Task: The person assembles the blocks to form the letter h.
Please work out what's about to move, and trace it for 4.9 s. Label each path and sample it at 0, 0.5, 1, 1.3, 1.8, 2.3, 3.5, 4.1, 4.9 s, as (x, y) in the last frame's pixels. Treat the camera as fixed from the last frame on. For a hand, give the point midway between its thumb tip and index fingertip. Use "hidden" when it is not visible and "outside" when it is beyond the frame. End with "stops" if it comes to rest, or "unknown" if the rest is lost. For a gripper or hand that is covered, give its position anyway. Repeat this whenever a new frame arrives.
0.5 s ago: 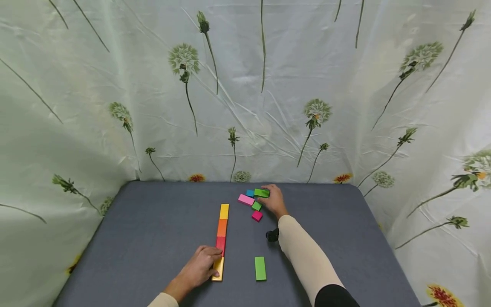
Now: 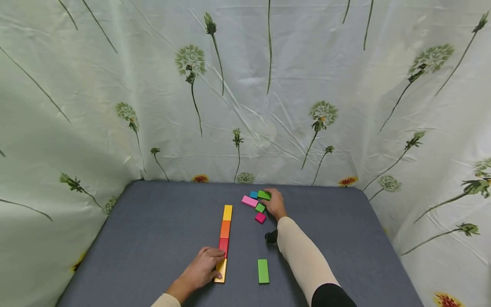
long green block: (264, 195) (266, 197) (267, 202) (269, 210) (266, 225) (262, 237) (262, 247) stops
right hand: (261, 196) (264, 199) (266, 203) (267, 211) (263, 225) (262, 236) (258, 248) stops

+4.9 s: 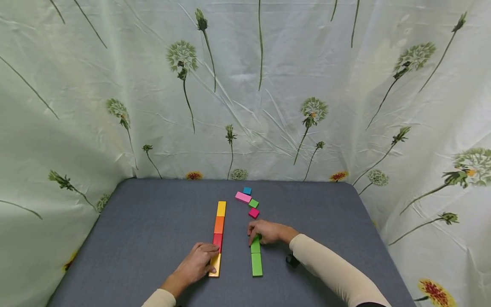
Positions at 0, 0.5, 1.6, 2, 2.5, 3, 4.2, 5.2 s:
long pink block: (243, 197) (243, 197) (243, 197) (243, 197) (243, 197) (242, 198) (246, 207) (238, 227)
right hand: (253, 246) (252, 245) (253, 245) (251, 213) (246, 201) (242, 202) (247, 209) (239, 229)

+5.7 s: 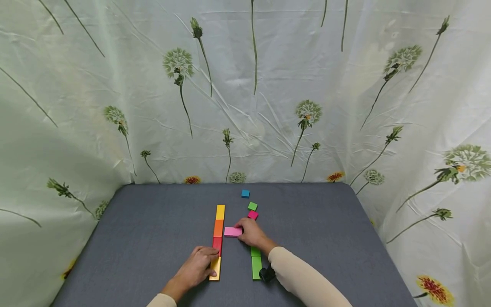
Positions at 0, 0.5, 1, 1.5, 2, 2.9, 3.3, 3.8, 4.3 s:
small magenta block: (253, 215) (253, 215) (253, 215) (253, 215) (253, 215) (252, 215) (253, 216) (250, 223) (246, 230)
right hand: (234, 234) (232, 235) (232, 235) (231, 235) (239, 226) (249, 218) (250, 218) (247, 225) (243, 233)

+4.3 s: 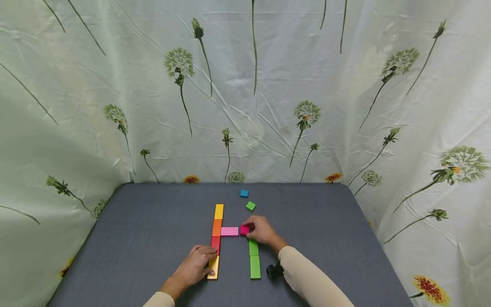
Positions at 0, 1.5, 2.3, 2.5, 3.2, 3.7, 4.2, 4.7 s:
small green block: (251, 206) (251, 206) (250, 206) (251, 208) (252, 223) (252, 228) stops
right hand: (242, 232) (246, 219) (248, 208) (248, 210) (249, 227) (250, 230) stops

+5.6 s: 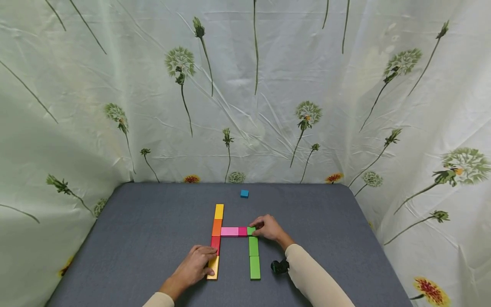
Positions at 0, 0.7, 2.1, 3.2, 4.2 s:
small blue block: (245, 194) (245, 194) (247, 199) (261, 226) (262, 229)
right hand: (248, 233) (249, 211) (245, 200) (260, 227) (260, 230)

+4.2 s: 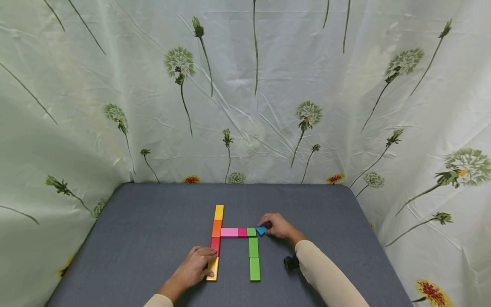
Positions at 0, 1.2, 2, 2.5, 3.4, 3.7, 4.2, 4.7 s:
right hand: (260, 232) (260, 232) (254, 252) (250, 269) (252, 269) (254, 268) stops

